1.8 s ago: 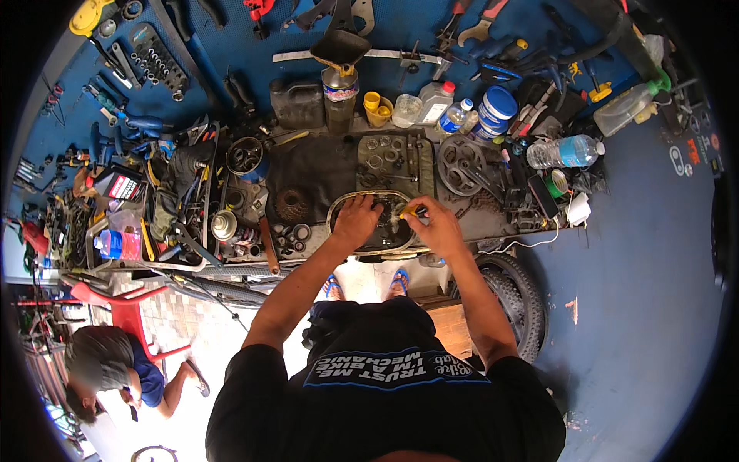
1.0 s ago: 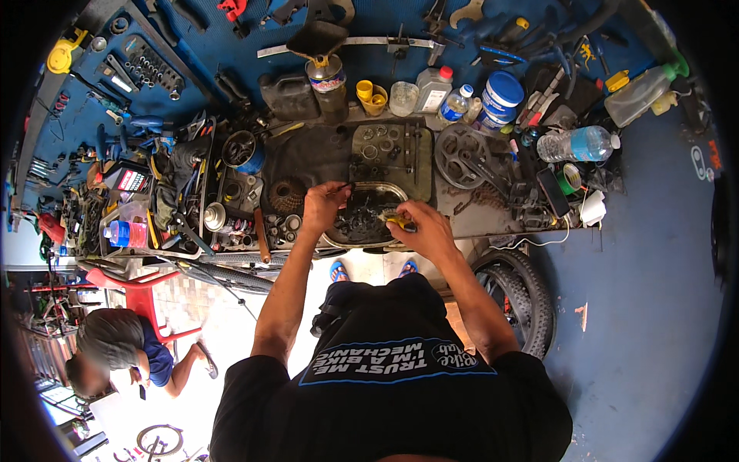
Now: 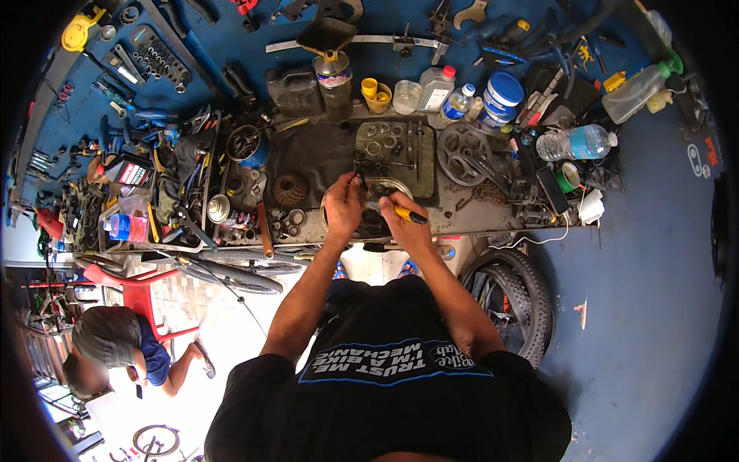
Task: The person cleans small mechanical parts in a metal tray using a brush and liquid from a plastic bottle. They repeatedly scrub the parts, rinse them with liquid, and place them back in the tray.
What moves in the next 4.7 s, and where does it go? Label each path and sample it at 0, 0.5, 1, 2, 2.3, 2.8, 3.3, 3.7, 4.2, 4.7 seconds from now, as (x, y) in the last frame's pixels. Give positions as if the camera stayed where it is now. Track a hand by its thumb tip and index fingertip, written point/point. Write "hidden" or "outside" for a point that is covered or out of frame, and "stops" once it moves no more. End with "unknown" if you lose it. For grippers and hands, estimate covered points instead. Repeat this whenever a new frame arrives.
slender dark metal bike part: (359, 179) (361, 176) (348, 183) (353, 186) (354, 185) (354, 197) (364, 204) stops
left hand: (355, 176)/(358, 173) (353, 172)/(356, 168) (334, 169)/(338, 169) (353, 181)/(359, 180) (351, 178)/(356, 177) (354, 187)/(350, 180) (357, 204)/(361, 203) (357, 207)/(356, 209) (357, 202)/(359, 202) (360, 201)/(364, 191)
right hand: (382, 201)/(388, 208) (390, 200)/(396, 206) (397, 208)/(399, 200) (388, 196)/(394, 199) (390, 199)/(396, 202) (392, 214)/(396, 205) (388, 195)/(391, 193) (385, 201)/(388, 199) (390, 193)/(395, 195) (389, 204)/(390, 198)

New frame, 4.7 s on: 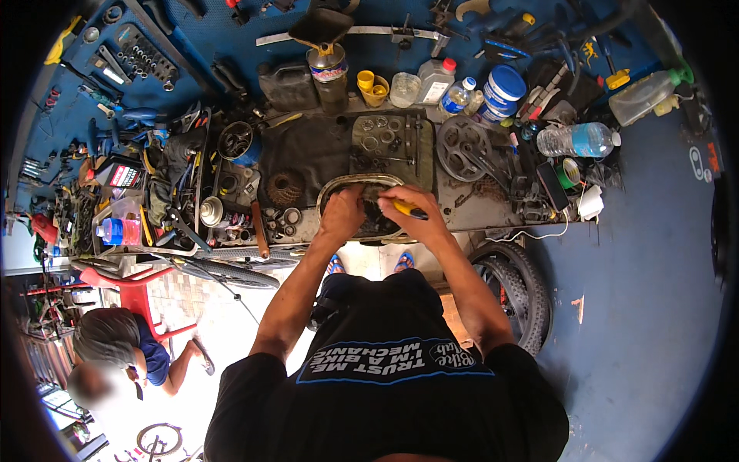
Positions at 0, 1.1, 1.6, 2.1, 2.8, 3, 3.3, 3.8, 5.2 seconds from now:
yellow-handled cleaning brush: (398, 204) (407, 205) (409, 206) (401, 202) (405, 197) (409, 193) (417, 198) (401, 218) (409, 210)
slender dark metal bike part: (365, 202) (360, 198) (361, 194) (358, 184) (364, 194) (364, 195) (367, 190) (367, 191) (366, 184)
right hand: (387, 202)/(388, 195) (392, 202)/(392, 197) (399, 205)/(402, 200) (385, 194)/(389, 197) (391, 188)/(394, 190) (395, 188)/(398, 191) (403, 191)/(403, 192) (390, 212)/(401, 207) (399, 206)/(410, 205)

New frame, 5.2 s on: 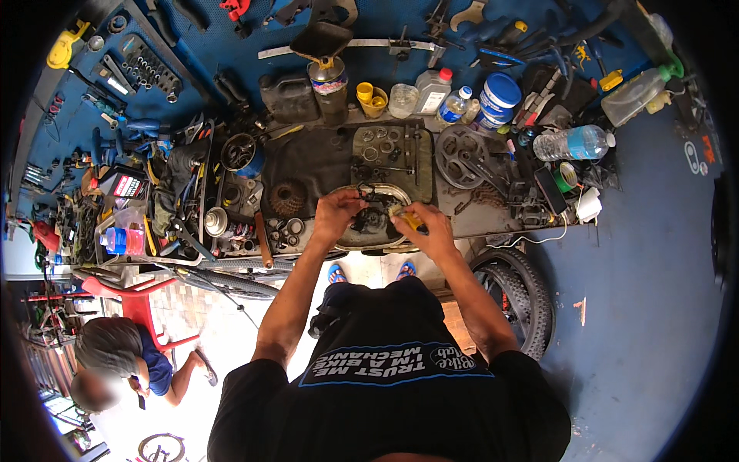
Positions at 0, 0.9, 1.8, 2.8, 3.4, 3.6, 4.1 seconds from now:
yellow-handled cleaning brush: (409, 218) (401, 203) (398, 213) (406, 213) (403, 229) stops
slender dark metal bike part: (365, 194) (357, 196) (354, 192) (347, 189) (363, 198) (371, 202) (312, 145)
left hand: (361, 204)/(359, 197) (357, 201)/(355, 200) (355, 191)/(352, 190) (347, 191)/(344, 190) (367, 192)/(367, 183) (366, 208)/(367, 201) (307, 143)/(309, 142)
right hand: (399, 215)/(409, 213) (392, 197)/(395, 205) (385, 203)/(391, 211) (392, 201)/(393, 210) (393, 227)/(397, 225) (391, 230)/(395, 227) (396, 232)/(401, 226)

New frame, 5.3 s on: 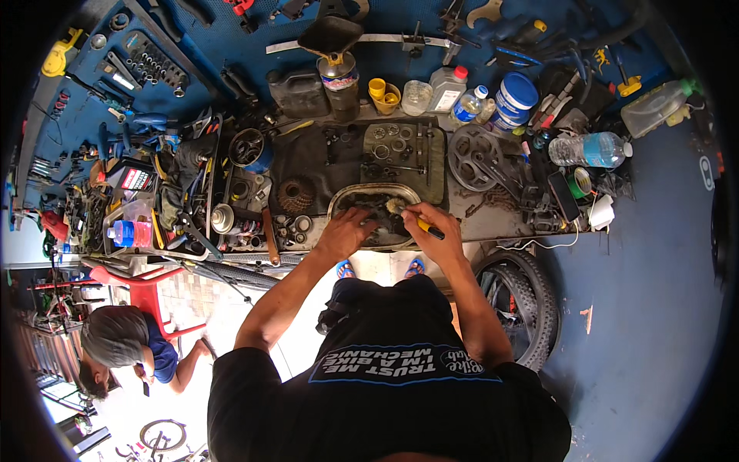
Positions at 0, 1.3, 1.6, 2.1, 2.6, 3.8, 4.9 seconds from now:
yellow-handled cleaning brush: (416, 219) (403, 209) (401, 215) (403, 221) (414, 219) stops
small black metal bike part: (369, 217) (369, 204) (370, 202) (372, 201) (375, 206) (372, 191) (374, 204)
left hand: (367, 239)/(377, 221) (361, 197)/(363, 188) (363, 198)/(365, 188) (364, 201)/(365, 195) (364, 203)/(371, 194) (367, 191)/(365, 187) (372, 203)/(373, 197)
right hand: (406, 215)/(411, 209) (391, 202)/(394, 203) (388, 213)/(393, 210) (394, 220)/(394, 213) (405, 218)/(410, 213) (403, 202)/(406, 213) (409, 215)/(416, 211)

